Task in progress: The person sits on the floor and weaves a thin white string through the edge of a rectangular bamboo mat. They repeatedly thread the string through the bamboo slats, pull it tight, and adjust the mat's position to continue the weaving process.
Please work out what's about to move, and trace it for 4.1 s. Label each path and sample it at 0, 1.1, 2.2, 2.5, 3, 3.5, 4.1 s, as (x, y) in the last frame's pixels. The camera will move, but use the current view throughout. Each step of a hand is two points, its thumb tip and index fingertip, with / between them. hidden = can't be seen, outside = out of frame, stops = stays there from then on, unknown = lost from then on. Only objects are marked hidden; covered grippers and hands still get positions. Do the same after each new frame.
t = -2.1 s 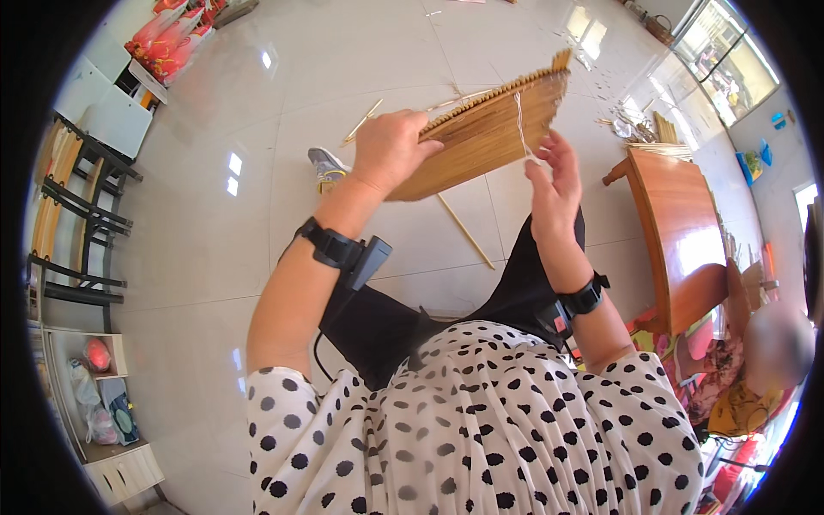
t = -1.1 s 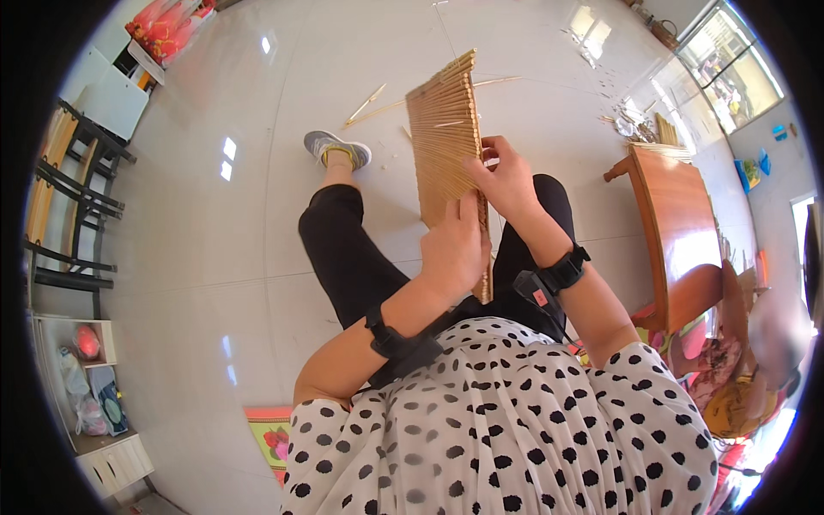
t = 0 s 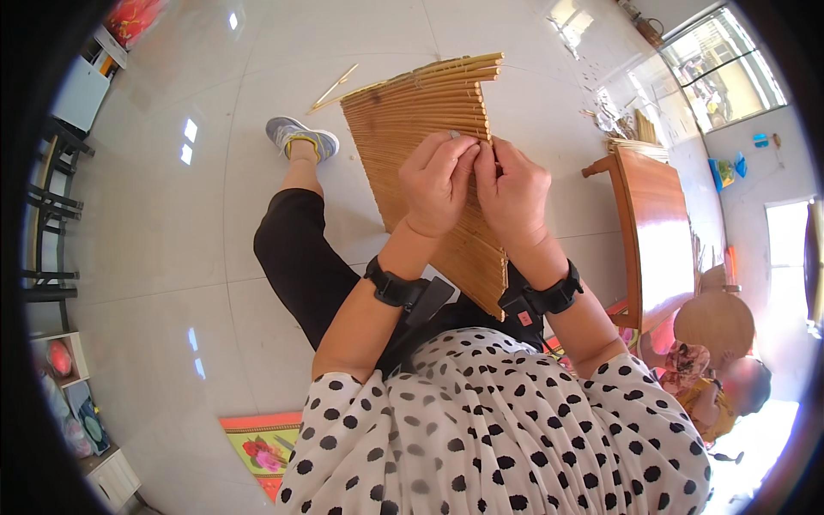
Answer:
bamboo slat mat: (425, 148) (432, 192) (430, 198) (425, 192) (399, 190) (393, 178) (397, 183)
thin white string: hidden (293, 216) (352, 235) (374, 230) (359, 282) (347, 235) (344, 251)
left hand: (472, 148)/(470, 141) (91, 374)/(91, 369) (289, 287)/(289, 286) (260, 253)/(263, 259) (292, 331)/(290, 339) (236, 260)/(229, 270) (282, 264)/(280, 260)
right hand: (482, 147)/(486, 149) (482, 141)/(487, 161) (446, 186)/(461, 199) (434, 205)/(452, 208) (405, 239)/(424, 210) (407, 218)/(423, 202) (405, 223)/(425, 208)

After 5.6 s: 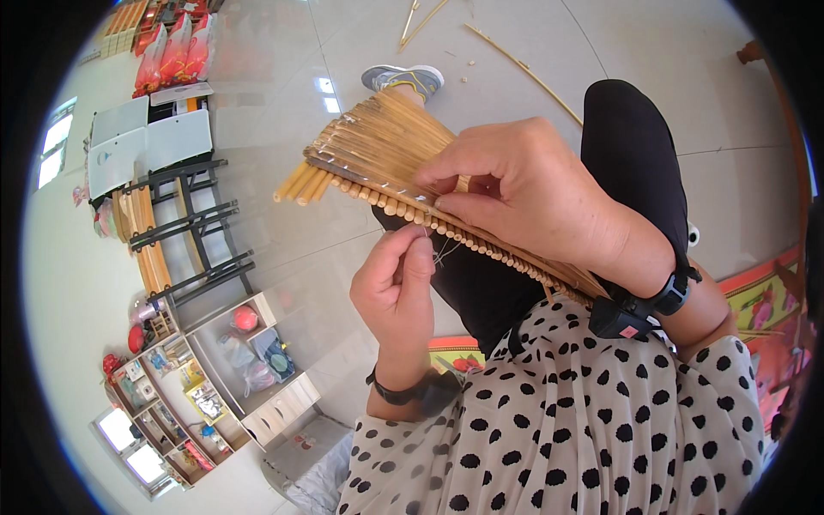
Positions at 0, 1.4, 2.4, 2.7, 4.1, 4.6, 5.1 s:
bamboo slat mat: (425, 187) (421, 191) (444, 144) (464, 131) (468, 169) (421, 239) (426, 237)
thin white string: (438, 251) (412, 205) (417, 232) (445, 168) (395, 209) (372, 284) (377, 273)
left hand: (419, 240)/(418, 228) (404, 237)/(414, 227) (362, 222)/(393, 235) (414, 197)/(435, 210) (382, 215)/(403, 209) (338, 275)/(357, 273) (338, 272)/(353, 270)
right hand: (449, 196)/(437, 182) (446, 230)/(445, 205) (473, 183)/(472, 150) (474, 149)/(496, 148) (459, 157)/(470, 116) (389, 217)/(382, 198) (379, 201)/(385, 203)

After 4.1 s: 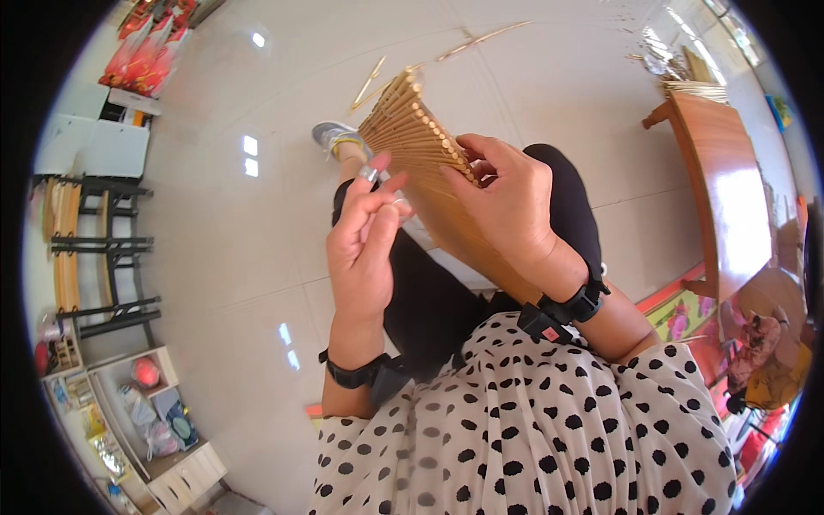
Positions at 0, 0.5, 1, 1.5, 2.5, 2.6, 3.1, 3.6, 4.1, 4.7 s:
bamboo slat mat: (438, 193) (398, 256) (401, 253) (406, 249) (405, 249) (405, 248) (384, 229) (375, 223) (388, 220) (400, 265)
thin white string: (397, 202) (361, 273) (358, 271) (357, 266) (354, 268) (354, 269) (349, 265) (355, 257) (363, 242) (332, 306)
left hand: (385, 205)/(402, 203) (328, 262)/(348, 260) (326, 261)/(343, 259) (327, 254)/(345, 260) (324, 256)/(341, 259) (323, 256)/(339, 259) (317, 248)/(332, 252) (329, 245)/(343, 247) (343, 239)/(353, 243) (278, 300)/(294, 298)
right hand: (447, 171)/(458, 144) (377, 218)/(370, 203) (370, 204)/(370, 209) (369, 190)/(365, 206) (376, 175)/(372, 183) (387, 173)/(383, 178) (375, 259)/(376, 220) (371, 265)/(374, 220) (375, 251)/(388, 221) (412, 210)/(410, 205)

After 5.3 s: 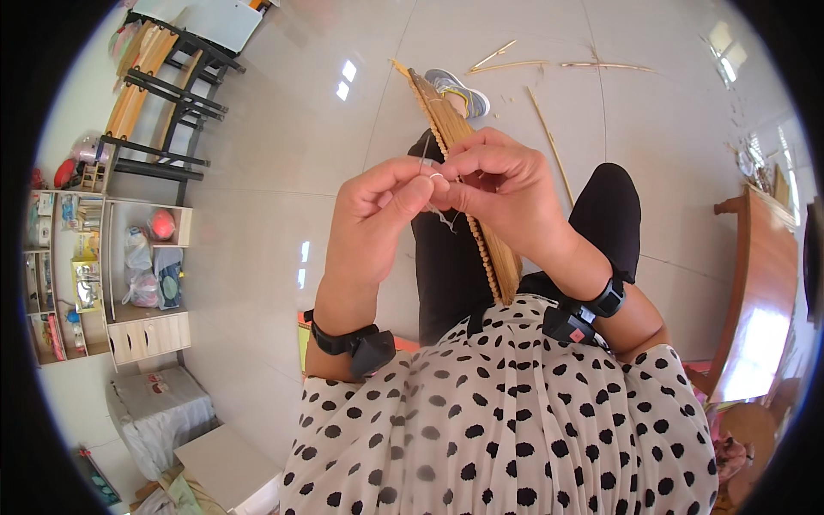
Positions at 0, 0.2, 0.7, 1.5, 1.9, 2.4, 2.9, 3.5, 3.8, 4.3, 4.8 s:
thin white string: (440, 206) (431, 197) (373, 208) (460, 191) (454, 184) (470, 186) (466, 197) (453, 169) (457, 163) (441, 185) (445, 195)
left hand: (420, 178)/(435, 178) (400, 178)/(419, 181) (250, 202)/(265, 189) (470, 209)/(461, 163) (432, 193)/(432, 192) (441, 197)/(444, 191) (453, 219)/(466, 189) (458, 202)/(450, 152) (461, 206)/(451, 159) (422, 185)/(420, 179) (428, 192)/(425, 191)
right hand: (434, 193)/(437, 175) (450, 172)/(446, 173) (525, 121)/(518, 128) (474, 200)/(480, 188) (553, 144)/(552, 136) (467, 202)/(462, 168) (462, 180)/(461, 173) (458, 177)/(452, 172) (458, 177)/(451, 174) (452, 194)/(447, 192) (449, 202)/(445, 202)

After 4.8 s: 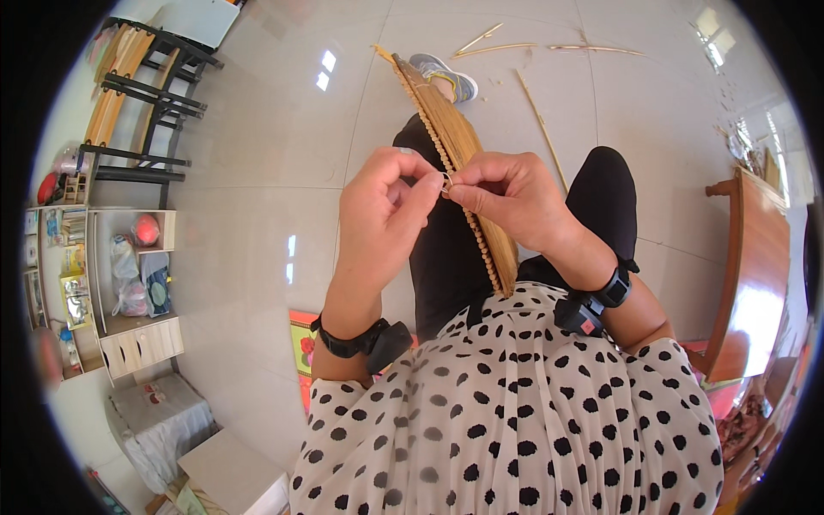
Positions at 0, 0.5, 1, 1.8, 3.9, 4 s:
thin white string: (447, 183) (453, 178) (451, 185) (433, 139) (413, 92) (412, 93)
left hand: (430, 180)/(426, 179) (440, 185)/(439, 176) (429, 186)/(432, 183) (425, 153)/(430, 135) (399, 94)/(392, 96) (398, 95)/(391, 95)
right hand: (451, 190)/(447, 190) (457, 182)/(452, 183) (453, 188)/(453, 190) (439, 139)/(439, 141) (425, 91)/(427, 89) (425, 90)/(427, 90)

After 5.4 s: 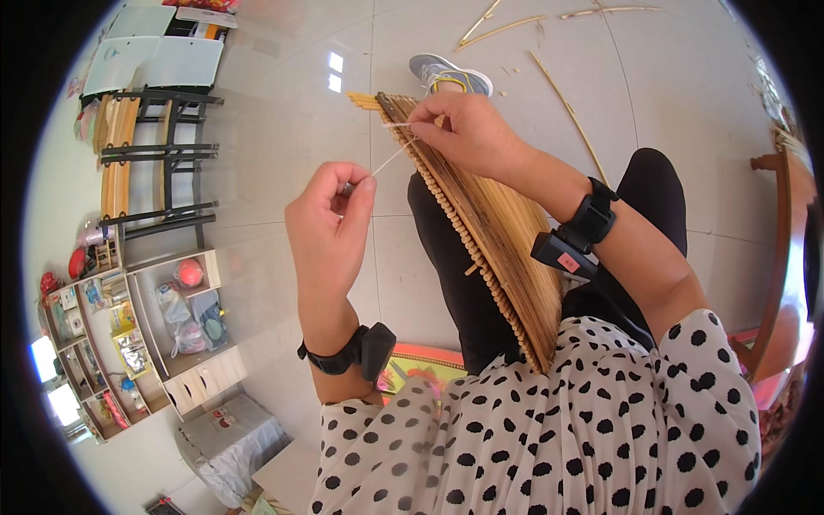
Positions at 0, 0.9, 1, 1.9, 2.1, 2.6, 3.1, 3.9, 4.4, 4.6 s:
thin white string: (390, 158) (421, 174) (421, 168) (402, 118) (391, 137) (387, 147) (399, 159) (429, 154) (405, 148) (405, 150)
left hand: (369, 182)/(365, 182) (423, 207)/(424, 205) (419, 202)/(423, 202) (379, 115)/(381, 111) (359, 141)/(360, 141) (354, 159)/(360, 156) (368, 185)/(368, 189) (405, 183)/(404, 178) (386, 161)/(371, 138) (388, 165)/(389, 163)
right hand: (414, 131)/(414, 124) (415, 126)/(424, 128) (416, 124)/(423, 125) (414, 145)/(428, 141) (425, 136)/(431, 137) (421, 153)/(428, 143) (427, 135)/(434, 135) (435, 117)/(441, 112) (444, 111)/(447, 105) (437, 118)/(443, 110)

